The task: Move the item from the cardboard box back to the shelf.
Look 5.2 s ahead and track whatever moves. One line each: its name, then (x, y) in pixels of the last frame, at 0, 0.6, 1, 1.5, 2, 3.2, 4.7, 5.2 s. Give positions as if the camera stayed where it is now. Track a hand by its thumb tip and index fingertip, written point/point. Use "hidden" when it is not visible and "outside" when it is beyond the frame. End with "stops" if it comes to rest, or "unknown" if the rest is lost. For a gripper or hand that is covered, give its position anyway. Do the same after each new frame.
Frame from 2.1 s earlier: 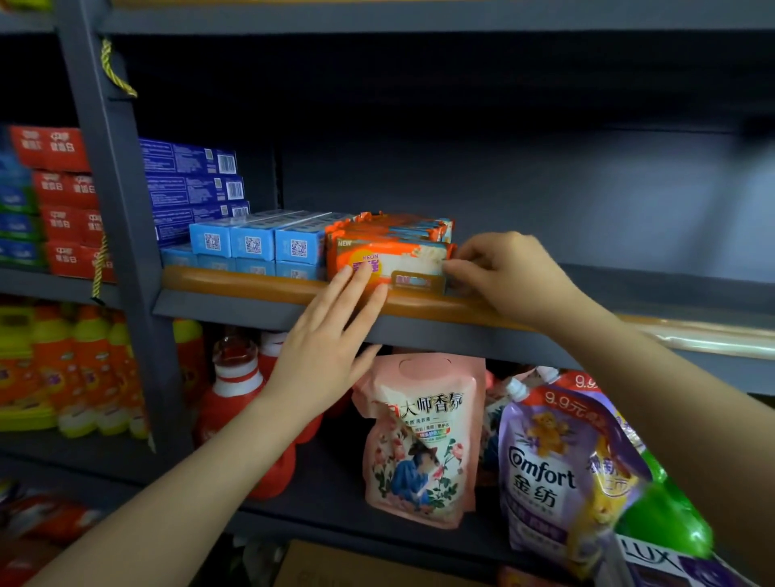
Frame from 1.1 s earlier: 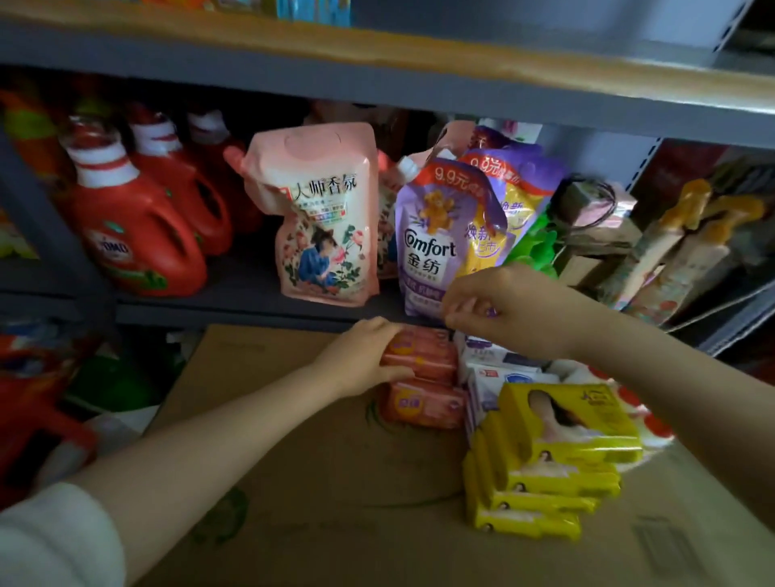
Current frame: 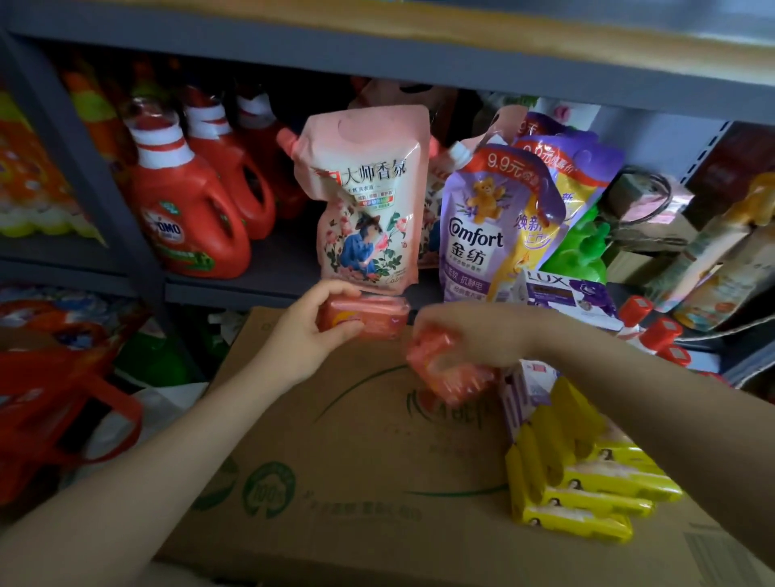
pink wrapped soap bar: (366, 315) outside (375, 306) (409, 373) (406, 379) stops
pink wrapped soap bar: (448, 367) outside (460, 371) (492, 418) stops
yellow soap box: (599, 430) (599, 430) (599, 430) (599, 430) (610, 392) outside outside outside
yellow soap box: (599, 474) (599, 474) (599, 474) (599, 474) (599, 474) outside outside outside
left hand: (365, 324)/(363, 294) (357, 2)/outside (384, 315)/(372, 289) (409, 364)/(406, 347) (564, 454)/(541, 379) outside outside unknown
right hand: (424, 369)/(410, 344) outside (445, 369)/(422, 354) (535, 380)/(518, 359) (635, 455)/(592, 353) outside outside outside

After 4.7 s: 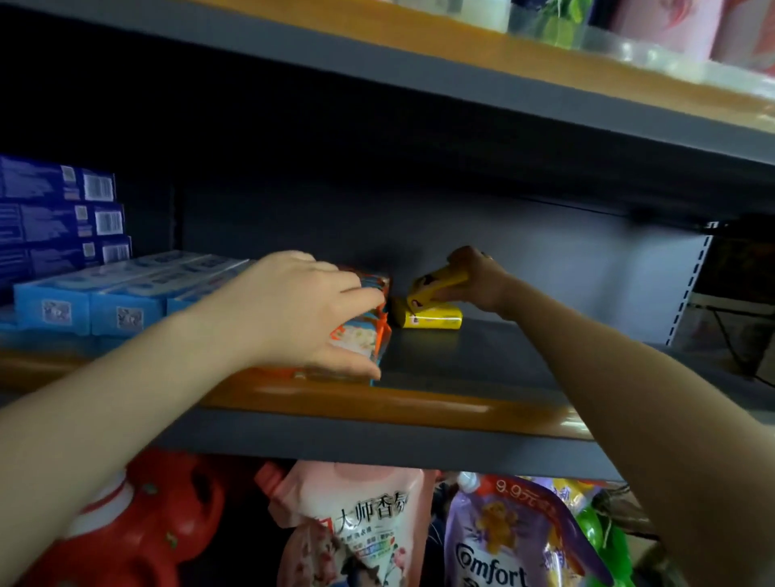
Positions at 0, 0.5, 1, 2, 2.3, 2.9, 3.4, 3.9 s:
yellow soap box: (436, 288) (415, 293) (427, 292) stops
yellow soap box: outside outside outside outside outside outside outside (502, 312)
yellow soap box: outside outside outside outside outside outside outside (482, 475)
right hand: (432, 299)/(449, 258) (432, 299)/(437, 277) (448, 322)/(441, 320) outside outside outside outside (491, 340)/(504, 293)

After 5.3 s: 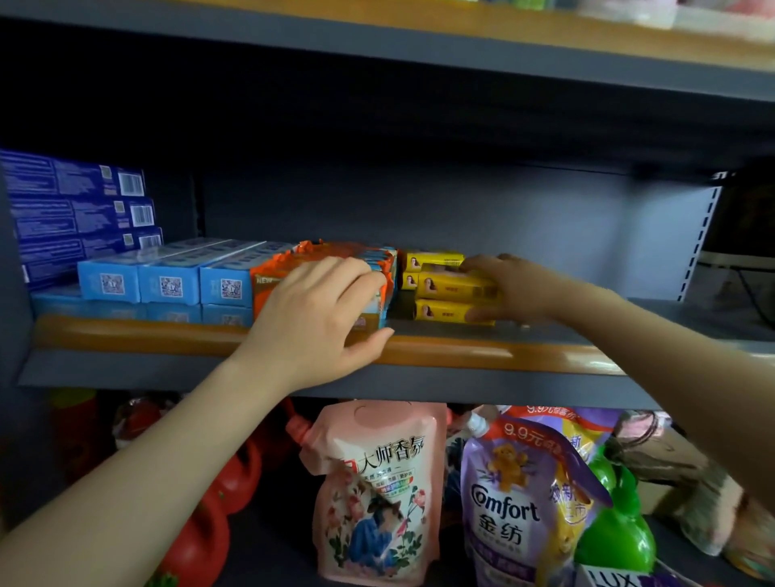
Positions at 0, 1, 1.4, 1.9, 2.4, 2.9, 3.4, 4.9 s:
pink wrapped soap bar: outside outside outside outside outside outside (400, 296) (436, 292)
pink wrapped soap bar: hidden hidden hidden outside outside outside (541, 281) hidden
yellow soap box: (455, 286) (435, 267) stops
left hand: (387, 321)/(374, 281) (379, 292)/(371, 284) (482, 516)/(485, 498) outside outside outside/(449, 576) (409, 334)/(408, 259) (389, 350)/(382, 290)
right hand: (463, 313)/(458, 261) (455, 283)/(447, 238) (516, 470)/(507, 455) outside outside outside (526, 298)/(541, 254) (451, 277)/(456, 256)

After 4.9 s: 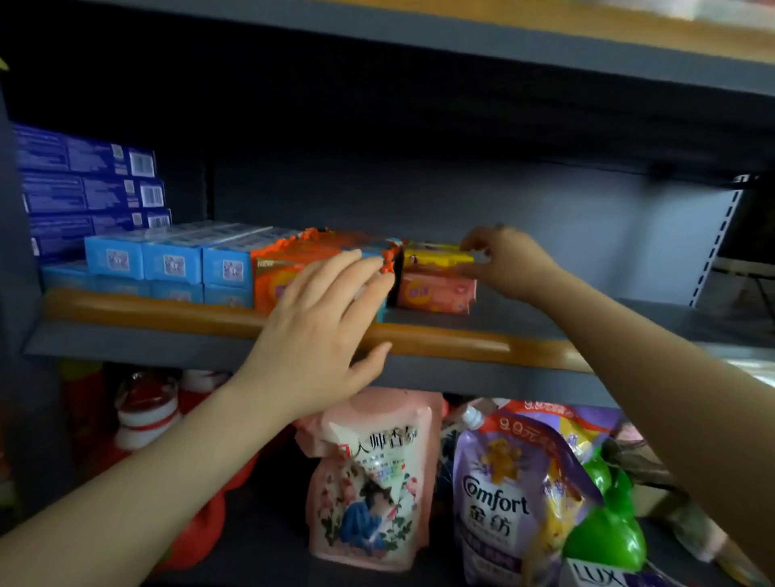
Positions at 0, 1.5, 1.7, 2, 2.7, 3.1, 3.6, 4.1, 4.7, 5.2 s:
pink wrapped soap bar: hidden (420, 568) (441, 469) (498, 267) (443, 292) (432, 281) stops
pink wrapped soap bar: hidden outside (459, 580) (663, 367) (504, 291) (449, 310) (453, 311) (452, 304) stops
purple and white LUX soap box: (612, 576) (612, 576) (612, 576) (612, 576) (612, 576) (612, 576) (612, 576) (612, 576) (710, 582) (749, 463)
purple and white LUX soap box: outside outside outside outside outside outside outside outside outside (630, 497)
left hand: (385, 337)/(382, 278) outside/(398, 517) (443, 506)/(415, 420) (500, 294)/(482, 229) (429, 295)/(431, 267) (419, 297)/(411, 294) (415, 333)/(417, 313) outside/(551, 586) outside/(577, 570) (619, 568)/(559, 441)
right hand: (454, 268)/(461, 248) outside outside/(452, 531) (625, 391)/(649, 339) (487, 299)/(490, 266) (440, 310)/(464, 259) (439, 306)/(454, 268) outside/(608, 529) outside/(726, 552) outside/(754, 423)

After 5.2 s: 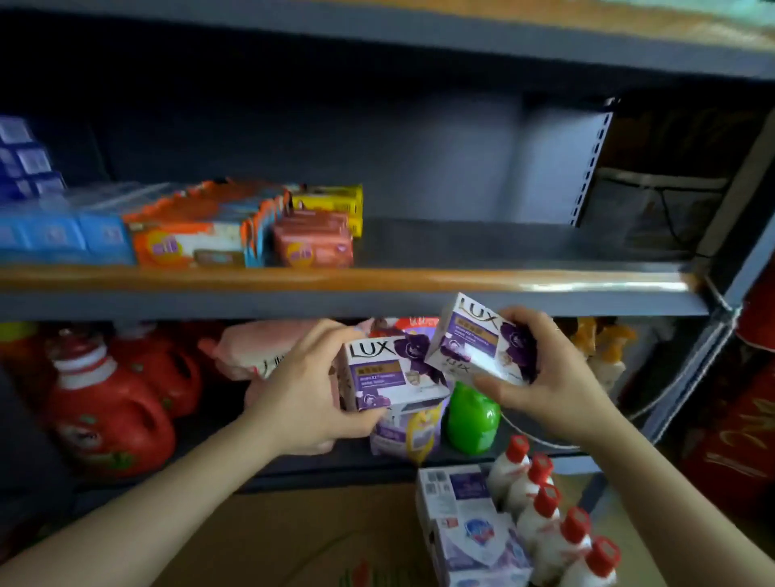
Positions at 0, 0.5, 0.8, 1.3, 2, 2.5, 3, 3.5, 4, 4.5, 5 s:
purple and white LUX soap box: (482, 343) (437, 194) (410, 222) (393, 141) stops
purple and white LUX soap box: (392, 372) (336, 138) (353, 173) (379, 204) (399, 226) (397, 196) stops
purple and white LUX soap box: (454, 489) (454, 489) (454, 489) (454, 489) (454, 489) (454, 489) (441, 489) (439, 446) (456, 434) (439, 412) (475, 272)
purple and white LUX soap box: hidden hidden hidden hidden hidden hidden hidden (449, 520) (428, 532) (361, 540) (356, 388)
left hand: (382, 413)/(373, 343) (340, 175)/(322, 164) (358, 196)/(333, 181) (391, 222)/(358, 196) (364, 247)/(353, 204) (388, 297)/(394, 297) (418, 530)/(406, 489) (447, 527)/(425, 485) (413, 526)/(400, 494) (365, 568)/(338, 513) (364, 393)/(333, 343)
right hand: (470, 383)/(491, 317) (417, 217)/(460, 194) (403, 244)/(418, 224) (393, 204)/(382, 188) (397, 238)/(405, 214) (468, 233)/(461, 233) (466, 488)/(442, 455) (446, 453)/(433, 427) (458, 398)/(445, 422) (464, 373)/(423, 402) (478, 251)/(467, 278)

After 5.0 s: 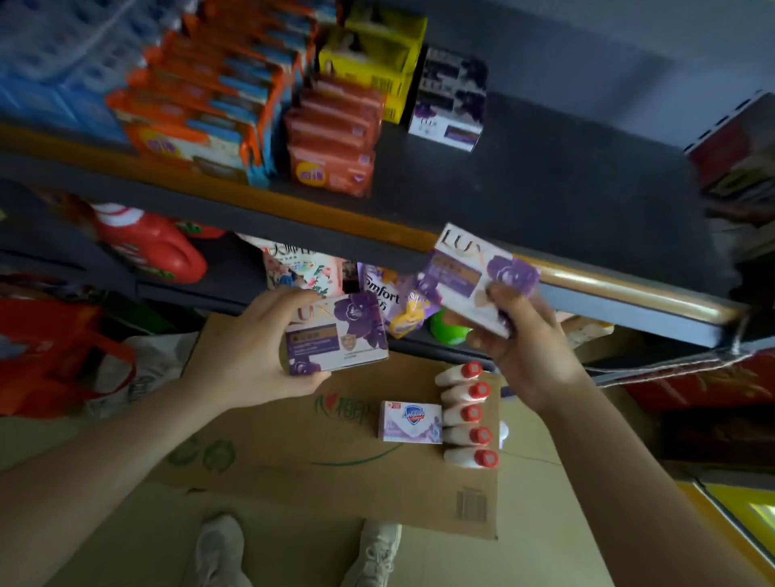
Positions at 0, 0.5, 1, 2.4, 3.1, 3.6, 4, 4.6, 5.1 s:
purple and white LUX soap box: (477, 280) (450, 167) (438, 144) (446, 131) stops
purple and white LUX soap box: (337, 333) (362, 230) (365, 203) (438, 183) stops
lavender Safeguard soap box: (412, 421) (412, 421) (412, 421) (412, 421) (398, 420) (475, 408) (489, 418) (548, 226) (512, 156)
lavender Safeguard soap box: hidden hidden hidden hidden hidden (408, 421) (406, 420) (451, 256) (457, 184)
left hand: (329, 373)/(322, 296) (355, 270)/(345, 180) (360, 232)/(348, 157) (350, 252)/(365, 221) (335, 422)/(345, 402) (396, 436)/(388, 385) (394, 441)/(386, 403) (438, 307)/(413, 227) (450, 213)/(427, 159)
right hand: (480, 280)/(469, 278) (460, 153)/(465, 173) (432, 163)/(455, 127) (417, 195)/(462, 148) (413, 421)/(407, 384) (464, 438)/(480, 383) (471, 446)/(499, 398) (522, 245)/(575, 192) (508, 179)/(522, 143)

